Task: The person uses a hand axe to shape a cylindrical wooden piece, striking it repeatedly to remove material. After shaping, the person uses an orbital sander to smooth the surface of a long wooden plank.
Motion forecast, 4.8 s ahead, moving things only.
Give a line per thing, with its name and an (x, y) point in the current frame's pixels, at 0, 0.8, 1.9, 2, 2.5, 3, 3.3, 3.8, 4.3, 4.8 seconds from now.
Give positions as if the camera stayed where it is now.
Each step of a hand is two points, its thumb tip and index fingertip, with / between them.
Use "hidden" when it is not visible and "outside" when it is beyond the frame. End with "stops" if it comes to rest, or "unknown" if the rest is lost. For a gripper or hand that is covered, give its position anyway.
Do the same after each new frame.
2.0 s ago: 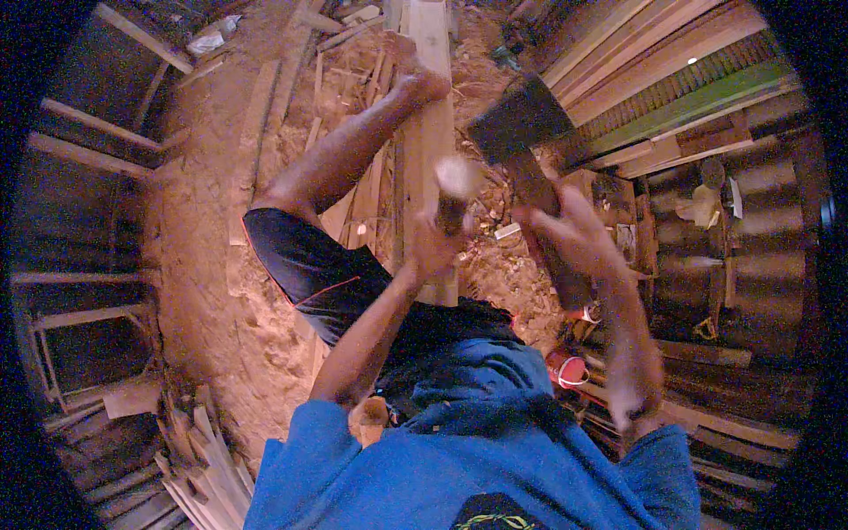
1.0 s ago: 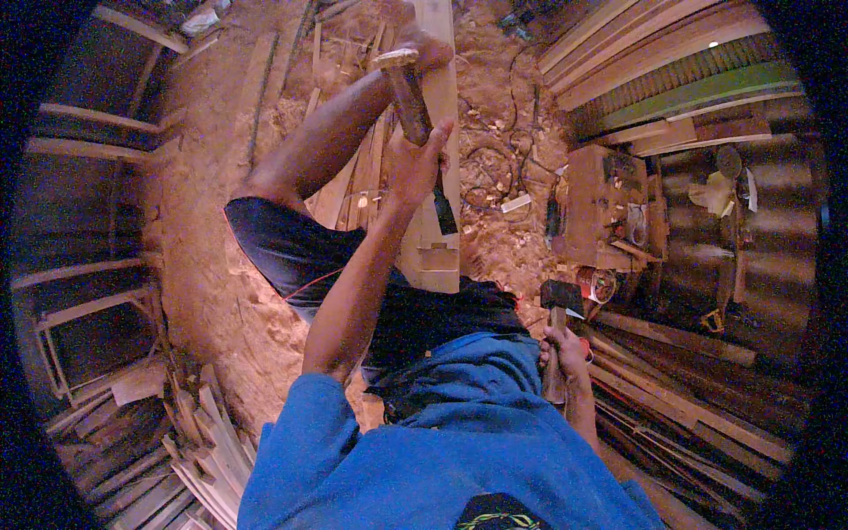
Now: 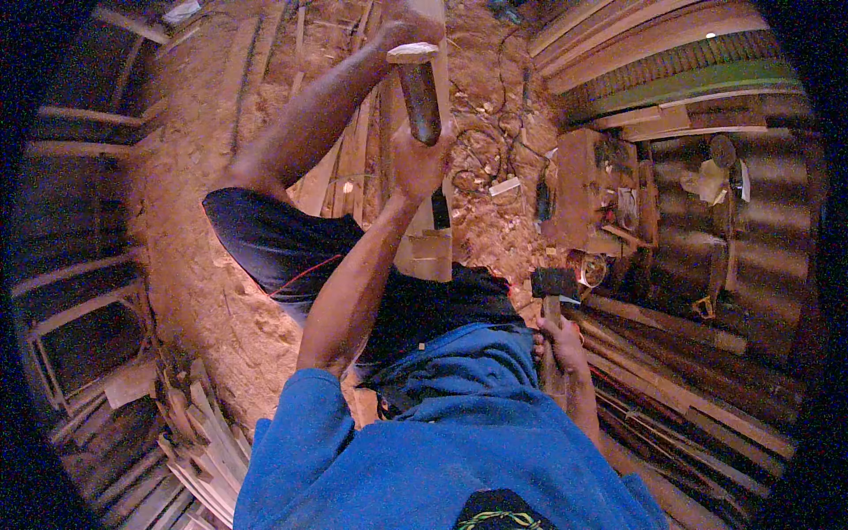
hand axe with wooden handle: (553, 311) (657, 92) (641, 17) (479, 14) (613, 257) (587, 304) (577, 303) (575, 309) (577, 304) (619, 173)
chisel with cylindrical wooden handle: (425, 132) (446, 137) (450, 146) (449, 149) (426, 147) (436, 143) (443, 147) (443, 148) (439, 145) (440, 122)
left hand: (451, 122)/(442, 138) (468, 133)/(457, 137) (473, 149)/(458, 153) (470, 154)/(455, 158) (448, 144)/(435, 144) (455, 144)/(443, 146) (460, 142)/(447, 138) (459, 149)/(449, 138) (456, 146)/(444, 137) (457, 119)/(443, 112)
right hand: (538, 317)/(543, 320) (635, 110)/(638, 113) (555, 40)/(560, 11) (506, 91)/(513, 62) (589, 272)/(596, 259) (569, 315)/(576, 312) (561, 315)/(567, 310) (557, 318)/(563, 314) (559, 313)/(567, 307) (596, 185)/(609, 180)

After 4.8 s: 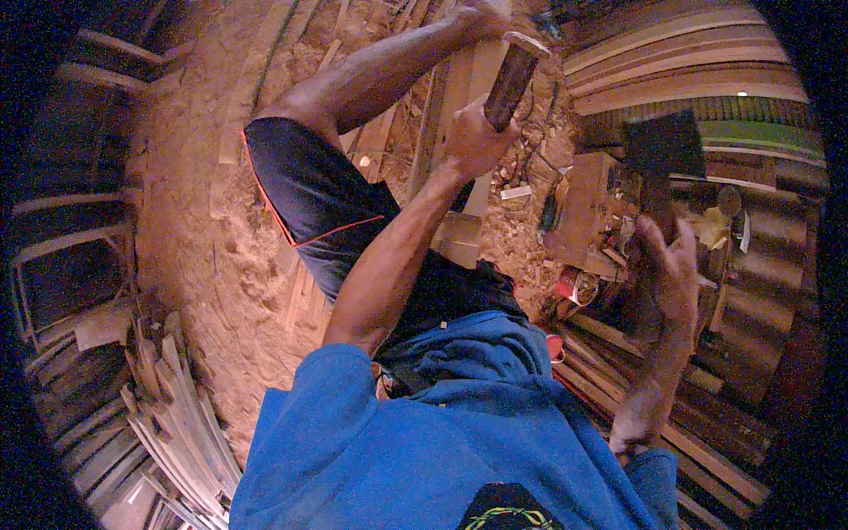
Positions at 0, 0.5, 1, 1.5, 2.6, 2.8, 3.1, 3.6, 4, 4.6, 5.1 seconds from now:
hand axe with wooden handle: (657, 209) (716, 106) (693, 38) (757, 53) (629, 116) (681, 109) (691, 107) (607, 149) (625, 320) (611, 348) (633, 344)
chisel with cylindrical wooden handle: (496, 122) (498, 130) (494, 130) (494, 131) (490, 138) (494, 134) (491, 143) (482, 149) (456, 134) (607, 410) (621, 390)
left hand: (513, 123)/(500, 112) (516, 131)/(503, 120) (517, 139)/(506, 123) (508, 136)/(500, 125) (510, 141)/(499, 132) (510, 136)/(499, 128) (510, 145)/(500, 132) (499, 153)/(482, 148) (464, 133)/(444, 116) (573, 395)/(599, 383) (594, 381)/(612, 382)
right hand: (639, 215)/(645, 213) (691, 111)/(697, 128) (660, 31)/(664, 52) (651, 42)/(646, 22) (603, 126)/(608, 120) (652, 120)/(656, 123) (663, 119)/(666, 121) (578, 174)/(587, 151) (588, 318)/(587, 316) (567, 364)/(564, 358) (584, 356)/(583, 345)

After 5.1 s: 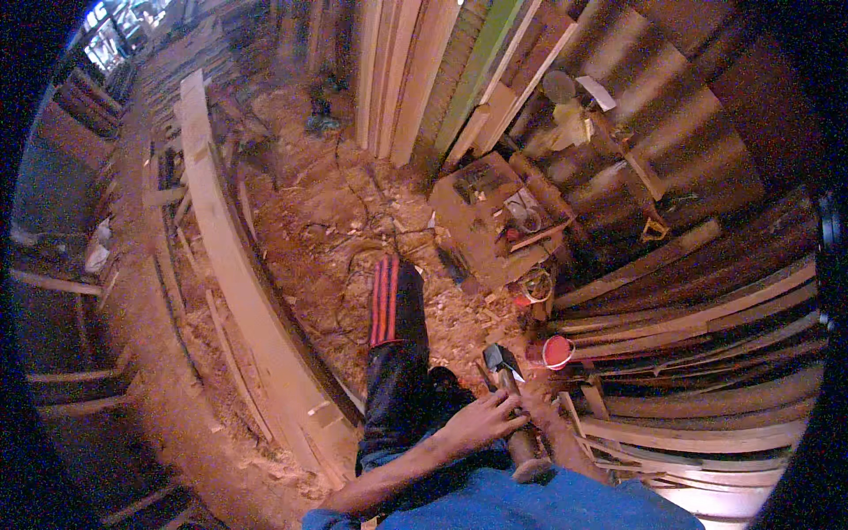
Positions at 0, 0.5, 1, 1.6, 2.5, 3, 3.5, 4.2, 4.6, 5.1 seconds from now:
hand axe with wooden handle: (506, 375) (534, 267) (497, 183) (497, 187) (480, 191) (480, 191) hidden hidden hidden hidden
chisel with cylindrical wooden handle: (517, 431) (523, 306) (485, 213) (485, 211) (481, 209) (481, 209) hidden hidden hidden hidden
blue power sander with yellow disc: (453, 268) (453, 268) (453, 268) (453, 268) (453, 268) (459, 267) (436, 268) (402, 225) (350, 279) (316, 351)
left hand: (504, 427)/(526, 413) (268, 263)/(249, 247) (266, 236)/(248, 227) (278, 237)/(258, 231) (270, 263)/(247, 263) (256, 285)/(232, 291) (254, 293)/(225, 317) (467, 264)/(439, 254) (420, 292)/(391, 315) (408, 338)/(391, 338)
right hand: (504, 395)/(505, 382) (520, 292)/(523, 289) (487, 204)/(493, 205) (490, 201)/(495, 202) (447, 275)/(447, 272) (448, 276)/(446, 269) (442, 272)/(436, 261) (390, 238)/(383, 240) (323, 276)/(338, 277) (324, 370)/(294, 341)

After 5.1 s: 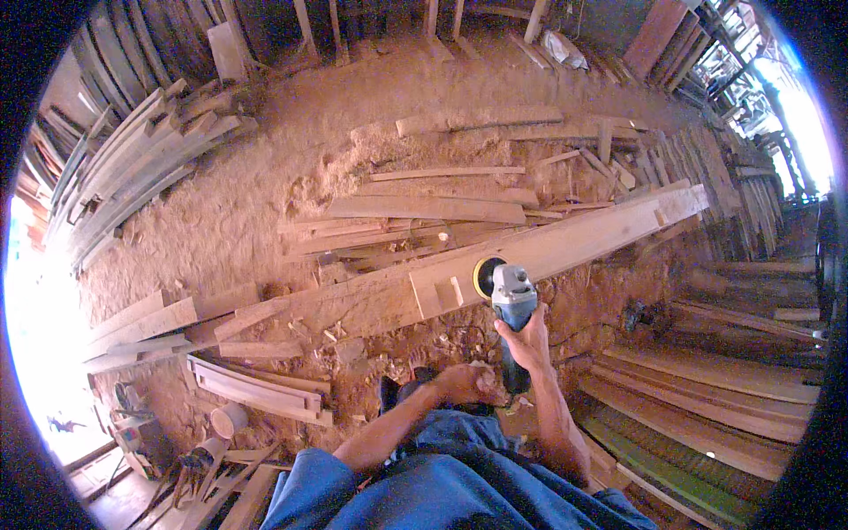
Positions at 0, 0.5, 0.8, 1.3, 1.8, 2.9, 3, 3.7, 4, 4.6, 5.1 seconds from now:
blue power sander with yellow disc: (514, 318) (501, 308) (504, 307) (543, 294) (595, 268) (661, 235) (663, 235) (623, 248) (589, 262) (523, 284) (498, 294)
left hand: (493, 398)/(486, 376) (381, 398)/(374, 396) (386, 386)/(379, 386) (411, 369)/(402, 369) (440, 357)/(429, 357) (481, 359)/(479, 358) (481, 359)/(479, 359) (452, 367)/(446, 369) (429, 394)/(422, 395) (418, 417)/(415, 418) (411, 416)/(407, 418)
right hand: (499, 323)/(528, 299) (485, 316)/(519, 292) (488, 315)/(518, 292) (527, 298)/(557, 281) (584, 275)/(607, 263) (653, 233)/(664, 231) (654, 232)/(664, 230) (614, 251)/(628, 243) (577, 269)/(595, 255) (510, 295)/(528, 266) (486, 309)/(505, 283)

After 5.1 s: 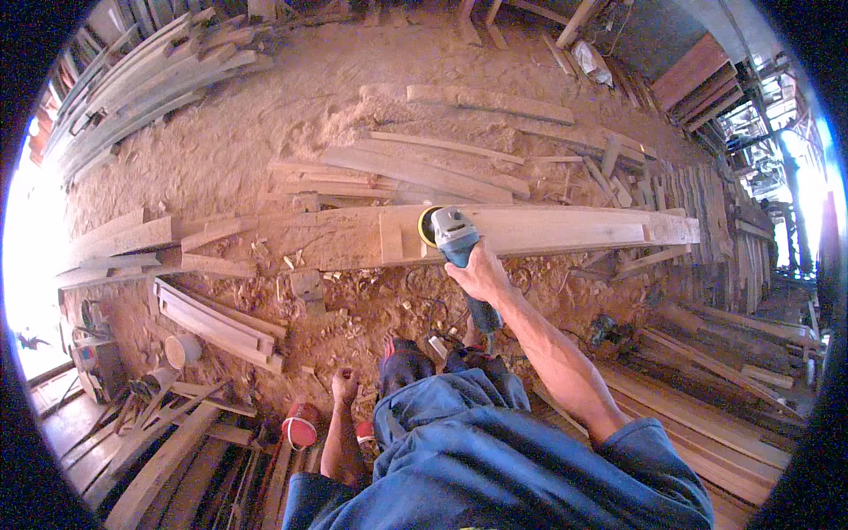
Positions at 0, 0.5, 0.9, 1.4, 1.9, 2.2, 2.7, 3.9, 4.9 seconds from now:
blue power sander with yellow disc: (464, 256) (464, 262) (462, 268) (485, 265) (514, 272) (566, 266) (625, 262) (507, 258) (638, 261)
left hand: (357, 373)/(353, 374) (356, 378)/(354, 381) (354, 374)/(352, 375) (356, 372)/(353, 376) (359, 370)/(354, 371) (381, 345)/(376, 342) (430, 340)/(425, 338) (353, 362)/(356, 366) (446, 342)/(444, 344)
right hand: (449, 268)/(474, 248) (453, 272)/(481, 248) (451, 278)/(481, 255) (469, 275)/(492, 258) (500, 279)/(531, 265) (556, 269)/(580, 262) (615, 259)/(625, 258) (499, 272)/(521, 259) (632, 262)/(646, 258)

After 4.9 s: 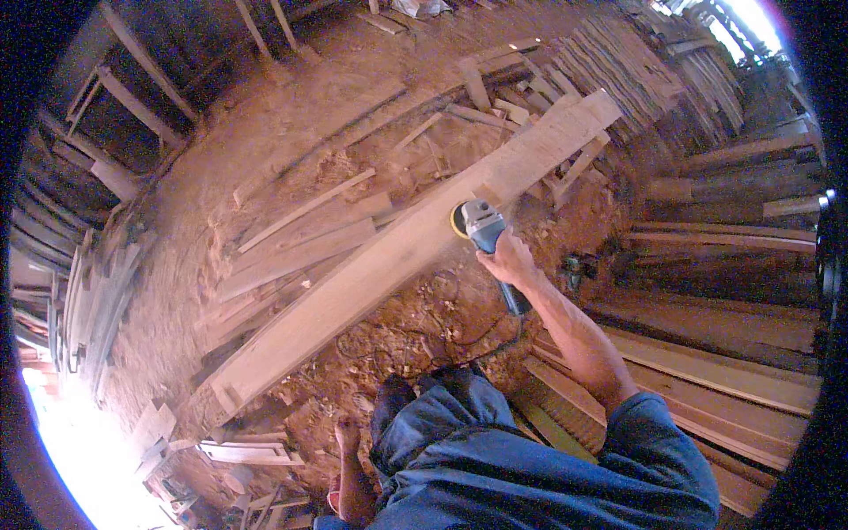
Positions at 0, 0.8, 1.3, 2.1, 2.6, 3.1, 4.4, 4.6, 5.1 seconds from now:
blue power sander with yellow disc: (492, 244) (452, 255) (478, 225) (454, 247) (480, 225) (416, 269) (315, 347) (300, 357) (281, 372)
left hand: (353, 417)/(354, 418) (353, 420)/(353, 422) (356, 419)/(352, 418) (354, 424)/(355, 427) (357, 423)/(356, 424) (356, 434)/(354, 435) (329, 454)/(331, 455) stops
right hand: (478, 256)/(508, 227) (442, 269)/(466, 244) (464, 231)/(490, 214) (442, 260)/(465, 235) (463, 236)/(489, 216) (401, 284)/(425, 257) (306, 362)/(321, 333) (294, 372)/(306, 340) (277, 387)/(287, 356)

